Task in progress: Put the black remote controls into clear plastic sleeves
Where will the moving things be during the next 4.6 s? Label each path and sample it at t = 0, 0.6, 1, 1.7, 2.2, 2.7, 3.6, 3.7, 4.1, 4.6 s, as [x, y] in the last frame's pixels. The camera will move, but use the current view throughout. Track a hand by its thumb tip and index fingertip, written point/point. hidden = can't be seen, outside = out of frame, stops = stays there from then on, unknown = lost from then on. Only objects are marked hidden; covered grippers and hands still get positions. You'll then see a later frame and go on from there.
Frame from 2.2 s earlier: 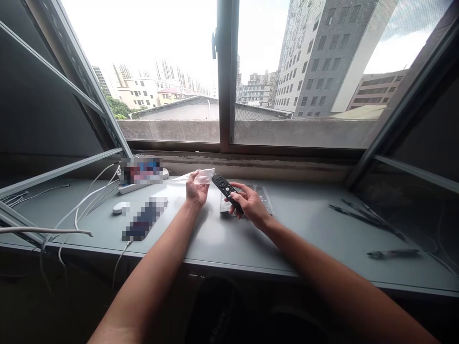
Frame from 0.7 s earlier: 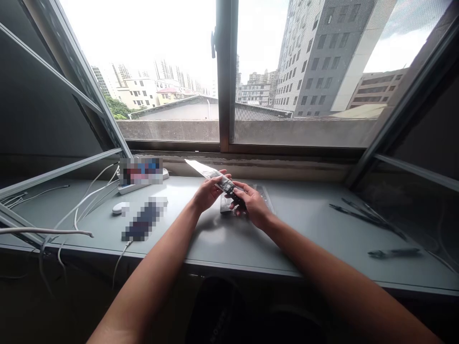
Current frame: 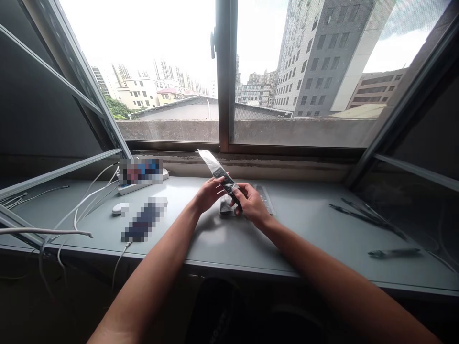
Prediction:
black remote control: [228, 188] [226, 181] [222, 180] [219, 182] [220, 180] [224, 183] [223, 181] [221, 179] [212, 175] [220, 178]
clear plastic sleeve: [216, 170] [216, 168] [210, 166] [213, 172] [217, 175] [222, 179] [224, 183] [223, 181] [217, 179] [221, 180]
left hand: [223, 178]/[228, 175] [225, 179]/[225, 175] [220, 176]/[218, 167] [211, 170]/[216, 169] [218, 174]/[224, 173] [221, 176]/[229, 176] [217, 176]/[225, 172] [217, 175]/[225, 172] [210, 172]/[214, 167] [220, 174]/[223, 173]
right hand: [232, 188]/[233, 188] [234, 187]/[232, 181] [232, 191]/[233, 194] [231, 193]/[233, 194] [231, 194]/[231, 183] [230, 197]/[231, 189] [231, 196]/[231, 188] [232, 194]/[231, 188] [242, 183]/[237, 183] [229, 197]/[229, 207]

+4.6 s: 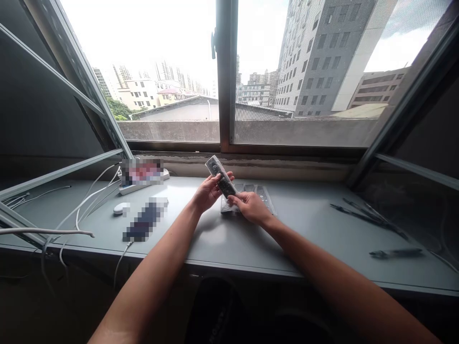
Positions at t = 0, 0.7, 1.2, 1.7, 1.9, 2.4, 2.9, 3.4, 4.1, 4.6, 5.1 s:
black remote control: [221, 178] [228, 187] [229, 193] [215, 189] [217, 195] hidden hidden hidden hidden [215, 200] [215, 200]
clear plastic sleeve: [222, 180] [228, 187] [231, 191] [215, 189] [217, 195] hidden hidden hidden hidden [215, 199] [215, 199]
black remote control: [265, 198] [265, 198] [265, 198] [265, 198] [265, 198] [265, 198] [266, 180] [240, 189] [234, 187] [243, 187] [248, 183]
clear plastic sleeve: [265, 199] [265, 199] [265, 199] [265, 199] [265, 199] [265, 198] [266, 178] [239, 187] [233, 186] [242, 187] [246, 180]
left hand: [220, 174]/[224, 173] [229, 179]/[235, 184] [232, 189]/[235, 189] [220, 189]/[212, 175] [220, 194]/[221, 185] [219, 188]/[223, 187] [226, 184]/[229, 186] [227, 179]/[229, 187] [220, 173]/[221, 170] unknown
right hand: [230, 197]/[229, 207] [236, 202]/[226, 201] [238, 190]/[236, 191] [251, 184]/[251, 182] [261, 183]/[267, 182] [259, 197]/[265, 191] [261, 176]/[262, 180] [232, 198]/[231, 193] [233, 199]/[236, 200] [238, 192]/[241, 193] [243, 185]/[241, 185]

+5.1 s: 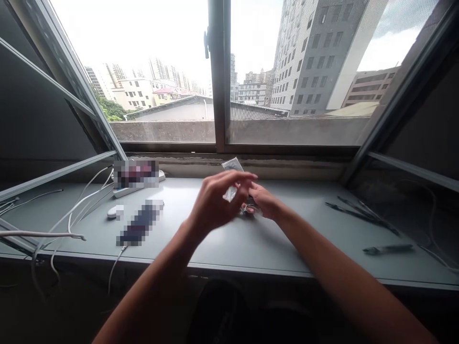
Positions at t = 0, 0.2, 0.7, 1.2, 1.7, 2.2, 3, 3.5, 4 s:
black remote control: [240, 185] [242, 187] [238, 192] [234, 191] [235, 195] [240, 202] [252, 189] [240, 211] [239, 206]
clear plastic sleeve: [238, 183] [240, 184] [238, 191] [234, 190] [230, 189] [229, 185] [209, 179] [214, 190] [219, 186]
left hand: [248, 185]/[258, 178] [236, 168]/[229, 158] [225, 171]/[227, 168] [222, 170]/[223, 167] [222, 170]/[226, 178] [226, 172]/[227, 181] [203, 170]/[204, 170] [208, 171]/[214, 171] [217, 182]/[216, 174]
right hand: [238, 185]/[237, 185] [238, 187]/[239, 188] [234, 193]/[236, 197] [231, 194]/[232, 195] [230, 195]/[232, 196] [230, 193]/[230, 194] [243, 179]/[239, 180] [229, 211]/[221, 210] [228, 205]/[221, 202]

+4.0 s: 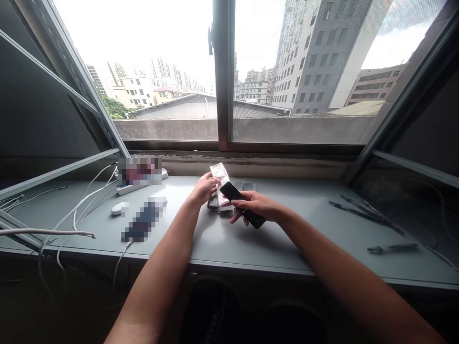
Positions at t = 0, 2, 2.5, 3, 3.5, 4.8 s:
black remote control: [242, 204] [258, 181] [258, 181] [257, 181] [260, 177] [266, 196]
clear plastic sleeve: [222, 184] [186, 199] stops
right hand: [232, 203]/[224, 200] [257, 174]/[250, 175] [256, 173]/[248, 174] [253, 175]/[249, 175] [251, 177]/[249, 174] [261, 187]/[264, 185]

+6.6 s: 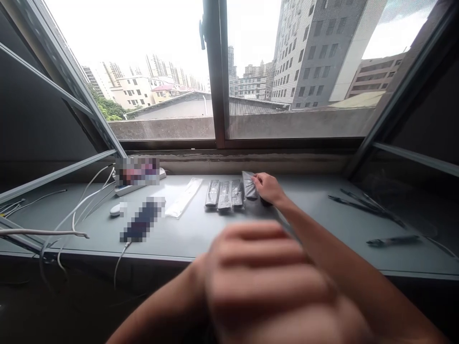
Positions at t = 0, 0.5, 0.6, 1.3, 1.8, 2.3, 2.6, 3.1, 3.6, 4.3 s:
black remote control: [250, 186] [245, 188] [242, 189] [238, 191] [236, 188] [242, 194] [244, 194] [248, 198] [253, 186] [244, 199]
clear plastic sleeve: [250, 186] [247, 193] [244, 196] [241, 196] [236, 188] [237, 188] [233, 182] [209, 170] [216, 173] [224, 176]
left hand: [303, 278]/[294, 258] [237, 170]/[237, 178] [240, 171]/[238, 179] [231, 166]/[234, 173] [223, 163]/[224, 170] [229, 168]/[230, 179] [232, 169]/[232, 179] [202, 165]/[203, 166] [210, 164]/[210, 166] [220, 171]/[218, 169]
right hand: [253, 177]/[251, 182] [246, 178]/[253, 180] [242, 183]/[247, 180] [233, 192]/[235, 193] [233, 190]/[236, 193] [234, 190]/[235, 191] [234, 189]/[233, 191] [235, 191]/[234, 193] [243, 179]/[237, 177] [233, 198]/[226, 196]

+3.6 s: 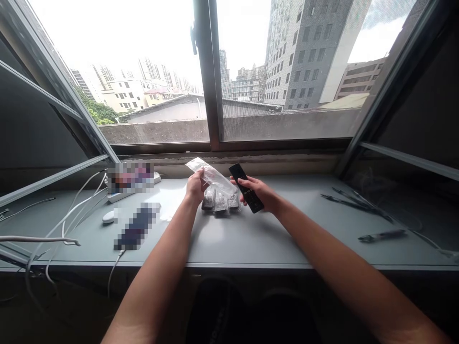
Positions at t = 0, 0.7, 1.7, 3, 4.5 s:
black remote control: [247, 188] [239, 202] [245, 187] [247, 181] [243, 192]
clear plastic sleeve: [211, 176] [220, 179] [188, 192] [181, 202] [181, 202]
left hand: [205, 167]/[205, 169] [216, 174]/[213, 172] [197, 194]/[186, 189] [219, 177]/[223, 179] [218, 181]/[220, 182]
right hand: [238, 181]/[232, 179] [229, 201]/[222, 199] [238, 176]/[235, 179] [251, 173]/[242, 175] [241, 187]/[237, 179]

